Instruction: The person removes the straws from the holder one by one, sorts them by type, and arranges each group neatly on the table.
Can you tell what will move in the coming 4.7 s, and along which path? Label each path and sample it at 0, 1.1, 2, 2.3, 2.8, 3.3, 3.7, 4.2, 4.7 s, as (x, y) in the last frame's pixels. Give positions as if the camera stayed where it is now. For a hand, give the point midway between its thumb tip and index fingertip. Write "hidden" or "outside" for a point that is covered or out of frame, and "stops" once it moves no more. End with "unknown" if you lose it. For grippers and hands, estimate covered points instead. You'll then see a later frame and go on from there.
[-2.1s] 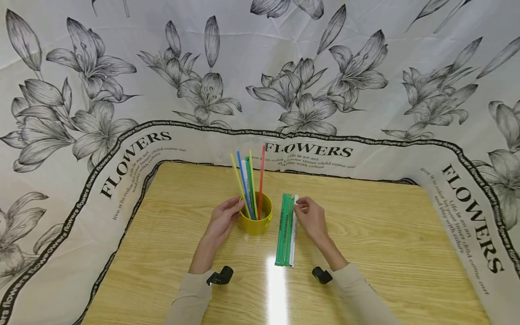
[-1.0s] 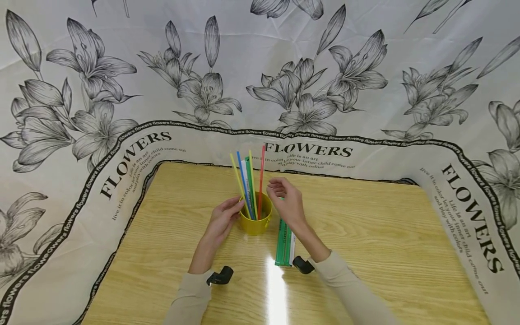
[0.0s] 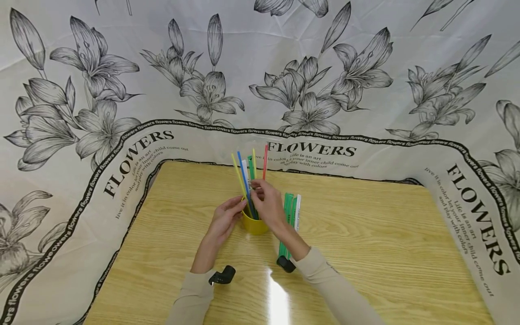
white paper-wrapped straw: (249, 187) (255, 186) (277, 176) (287, 179) (298, 186) (306, 204) (308, 217) (306, 227) (303, 229)
right hand: (258, 186) (262, 183) (288, 170) (300, 169) (315, 174) (320, 190) (320, 202) (317, 210) (312, 214)

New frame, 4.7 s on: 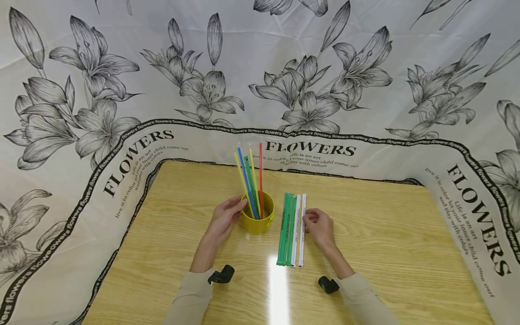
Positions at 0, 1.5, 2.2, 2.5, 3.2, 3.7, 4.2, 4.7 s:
green paper-wrapped straw: (252, 186) (252, 186) (252, 186) (252, 186) (246, 186) (246, 187) (250, 185) (265, 181)
right hand: (312, 214) (293, 183) (267, 183) (260, 186) (256, 190) (255, 190) (258, 187) (272, 179)

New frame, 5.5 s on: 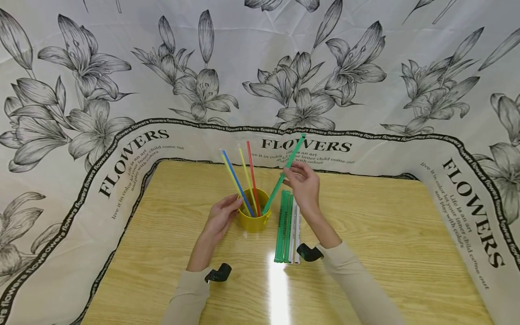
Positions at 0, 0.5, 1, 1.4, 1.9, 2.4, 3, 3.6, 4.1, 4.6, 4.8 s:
green paper-wrapped straw: (284, 175) (294, 179) (301, 190) (304, 203) (307, 213) (307, 223) (302, 231) stops
right hand: (295, 167) (306, 169) (311, 180) (315, 191) (317, 203) (317, 211) (312, 217) (312, 213) (309, 201) (302, 187) (297, 183)

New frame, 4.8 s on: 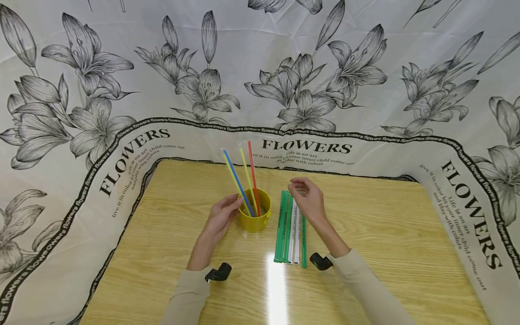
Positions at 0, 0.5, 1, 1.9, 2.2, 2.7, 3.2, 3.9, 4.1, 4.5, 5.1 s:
red straw: (253, 178) (253, 178) (253, 178) (255, 178) (261, 176) (275, 171) (286, 167) (300, 181) (302, 184) (309, 194) (319, 208)
right hand: (297, 183) (285, 178) (271, 176) (263, 180) (268, 176) (283, 169) (295, 162) (309, 174) (312, 177) (318, 187) (326, 200)

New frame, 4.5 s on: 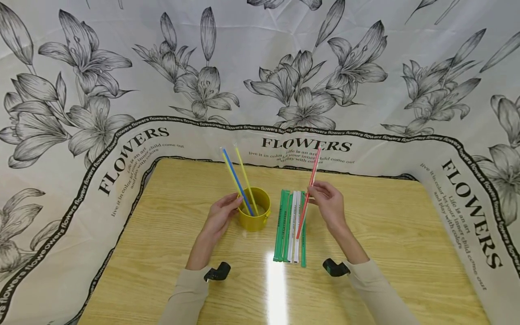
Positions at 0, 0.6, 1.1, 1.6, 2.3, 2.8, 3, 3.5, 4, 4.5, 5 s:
red straw: (309, 193) (319, 208) (329, 218) (334, 229) (334, 235) stops
right hand: (317, 186) (326, 199) (334, 210) (339, 219) (340, 221) (338, 210) (337, 204) (327, 192) (316, 182) (302, 178) (288, 177)

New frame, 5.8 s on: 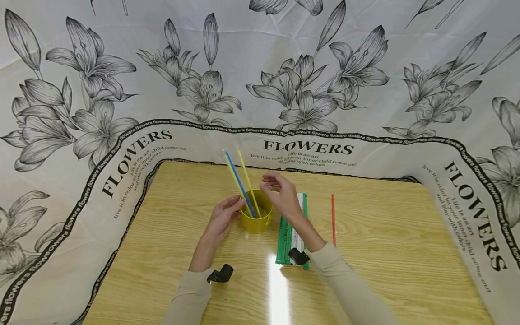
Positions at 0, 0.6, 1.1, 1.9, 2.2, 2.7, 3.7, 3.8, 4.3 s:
yellow straw: (249, 183) (249, 184) (253, 183) (276, 177) (281, 176) (293, 178) (312, 196) (313, 199) (322, 211)
right hand: (270, 181) (259, 183) (261, 181) (285, 171) (293, 167) (305, 170) (322, 188) (323, 190) (331, 200)

